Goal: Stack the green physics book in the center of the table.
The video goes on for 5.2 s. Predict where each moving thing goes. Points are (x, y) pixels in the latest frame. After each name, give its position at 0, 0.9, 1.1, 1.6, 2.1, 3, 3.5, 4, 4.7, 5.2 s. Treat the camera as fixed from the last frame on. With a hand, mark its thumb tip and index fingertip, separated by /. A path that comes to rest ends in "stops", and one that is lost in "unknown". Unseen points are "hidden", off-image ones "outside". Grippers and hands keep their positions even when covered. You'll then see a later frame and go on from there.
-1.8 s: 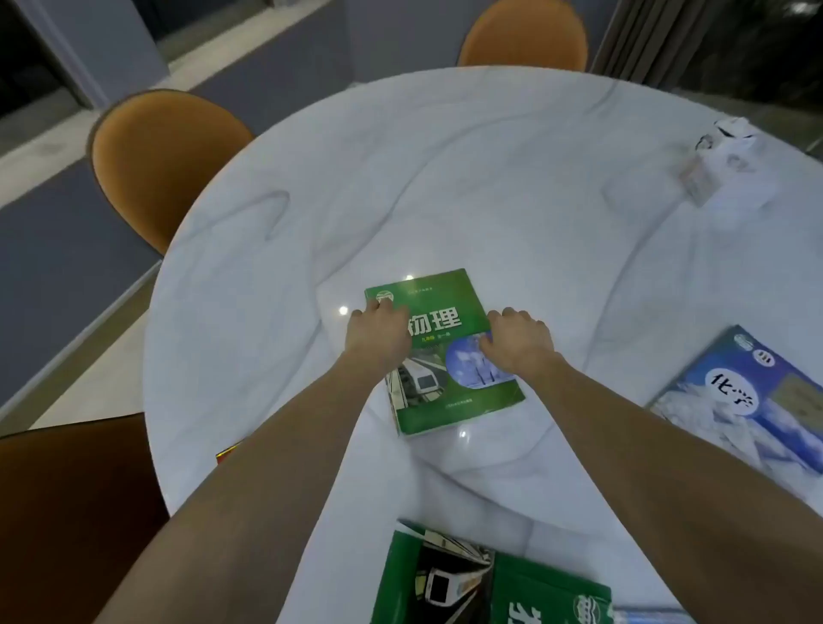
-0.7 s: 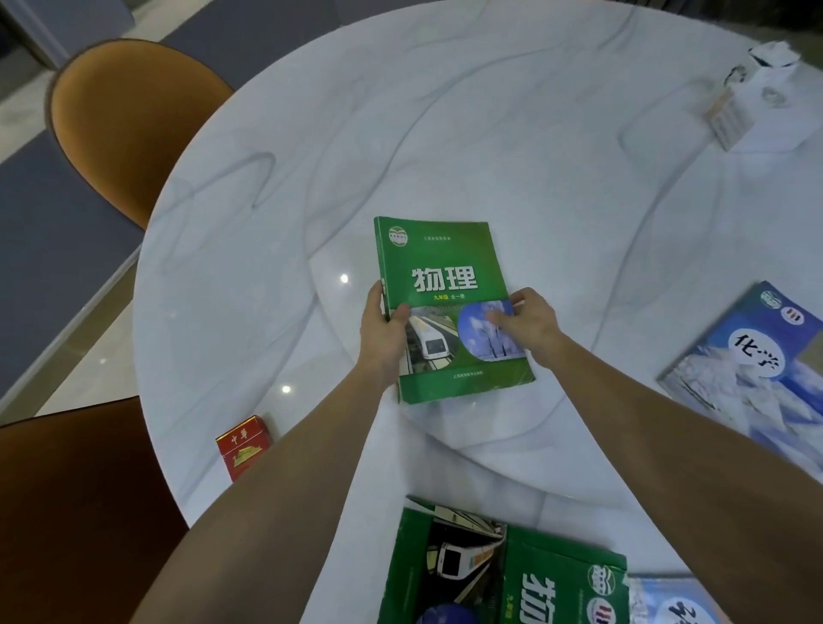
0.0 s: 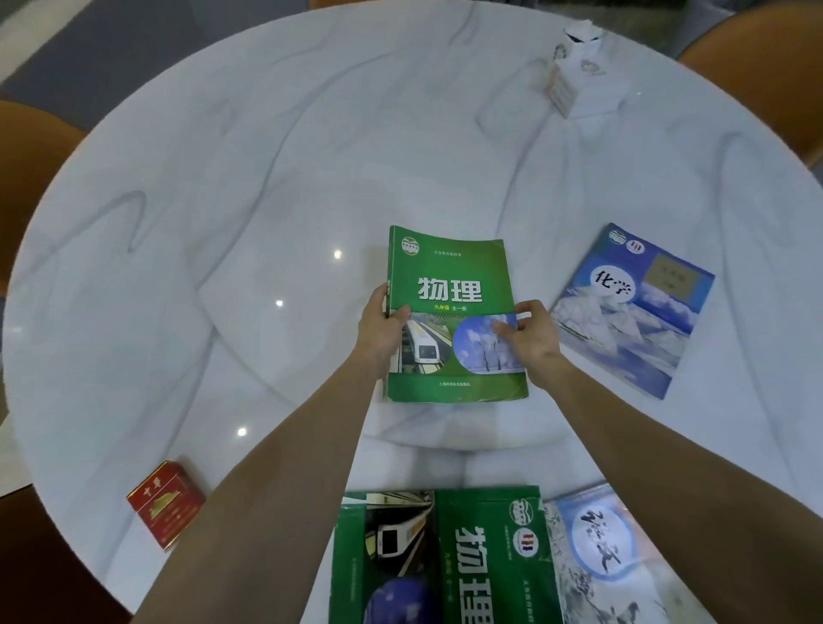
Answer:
worn dark green physics book: (441, 566) (441, 566) (441, 566) (441, 566) (445, 568) (437, 558) (454, 494) (453, 340) (447, 320) (448, 327)
left hand: (404, 310)/(396, 287) (401, 340)/(395, 337) (422, 360)/(423, 347) (450, 467)/(451, 443) (452, 522)/(441, 479) (443, 513)/(457, 484) (426, 441)/(431, 419) (395, 317)/(388, 309) (390, 304)/(392, 305) (392, 316)/(385, 324)
right hand: (494, 322)/(512, 311) (497, 347)/(510, 341) (502, 375)/(510, 368) (516, 484)/(518, 477) outside outside (537, 539)/(532, 527) (526, 323)/(532, 319) (511, 291)/(501, 292) (506, 307)/(503, 307)

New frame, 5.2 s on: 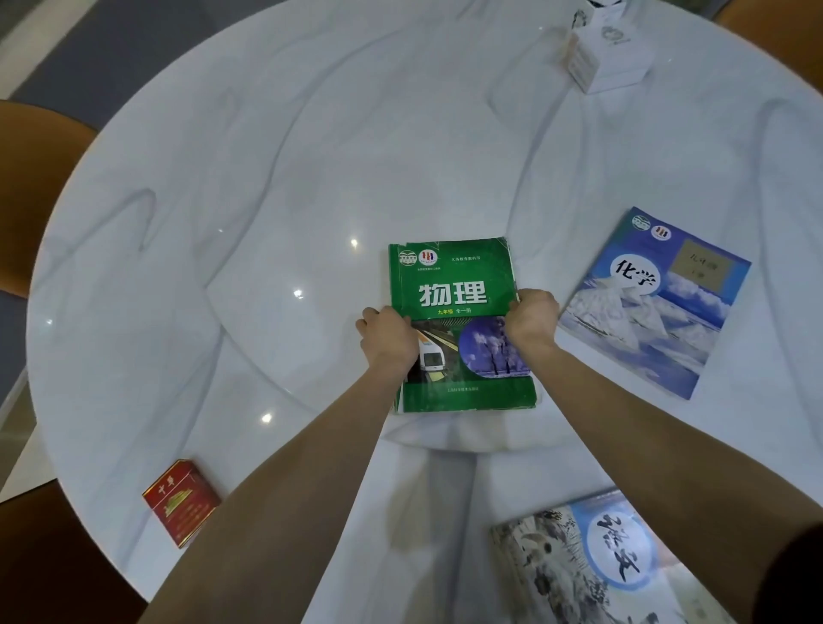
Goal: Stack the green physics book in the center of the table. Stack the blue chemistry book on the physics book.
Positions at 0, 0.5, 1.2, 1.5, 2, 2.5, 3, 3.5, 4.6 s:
blue chemistry book: (655, 299) (655, 299) (655, 299) (658, 301) (676, 307) (604, 272) (477, 314) (465, 328) (460, 334)
left hand: (400, 314)/(393, 321) (407, 306)/(397, 302) (578, 281)/(573, 269) (599, 278)/(582, 271) (614, 290)/(618, 276) (529, 270)/(527, 253) (415, 324)/(414, 316) (406, 353)/(393, 350) (428, 363)/(418, 348)
right hand: (519, 302)/(517, 302) (534, 300)/(529, 309) (691, 315)/(704, 309) (710, 329)/(719, 332) (732, 348)/(738, 345) (664, 295)/(663, 289) (542, 312)/(539, 306) (527, 331)/(525, 335) (549, 356)/(550, 353)

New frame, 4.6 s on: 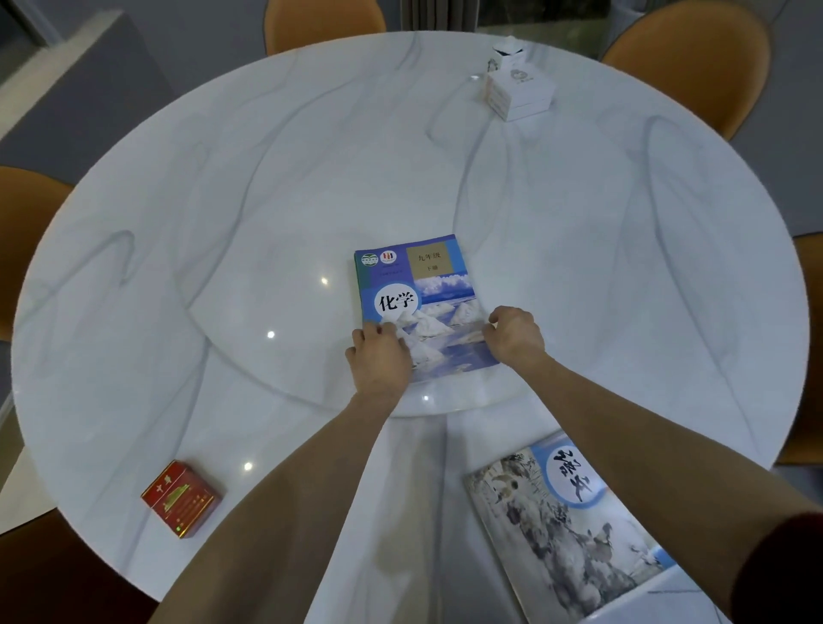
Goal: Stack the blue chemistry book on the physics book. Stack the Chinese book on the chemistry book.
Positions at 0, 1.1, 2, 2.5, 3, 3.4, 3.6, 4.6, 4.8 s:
Chinese textbook with ink painting cover: (579, 521) (571, 507) (604, 510) (546, 386) (448, 310) (423, 305) stops
left hand: (393, 340)/(384, 331) (546, 470)/(539, 442) (568, 466)/(577, 448) (484, 368)/(488, 354) (393, 313)/(395, 310) (374, 307)/(369, 302) (375, 314)/(370, 313) (369, 332)/(364, 331) (358, 341)/(352, 333)
right hand: (493, 322)/(495, 323) (636, 571)/(659, 570) (670, 580)/(655, 584) (616, 402)/(609, 409) (501, 286)/(496, 296) (469, 281)/(468, 292) (470, 283)/(468, 292) (480, 293)/(484, 300) (465, 286)/(471, 291)

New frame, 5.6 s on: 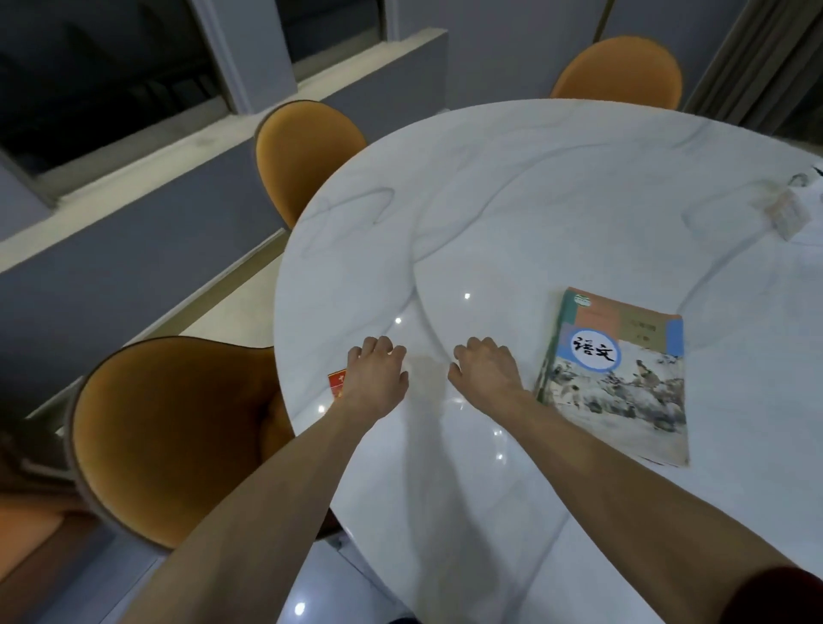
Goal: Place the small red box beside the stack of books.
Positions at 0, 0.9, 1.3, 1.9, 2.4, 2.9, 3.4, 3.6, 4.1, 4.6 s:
small red box: (339, 383) (357, 391) (413, 361) (626, 384) outside outside outside outside outside hidden
left hand: (403, 368)/(398, 349) (365, 411)/(354, 362) (420, 388)/(415, 334) (637, 428)/(640, 356) outside outside outside outside outside outside
right hand: (457, 355)/(461, 353) (366, 389)/(372, 387) (426, 364)/(426, 355) (651, 403)/(648, 388) outside outside outside outside outside outside

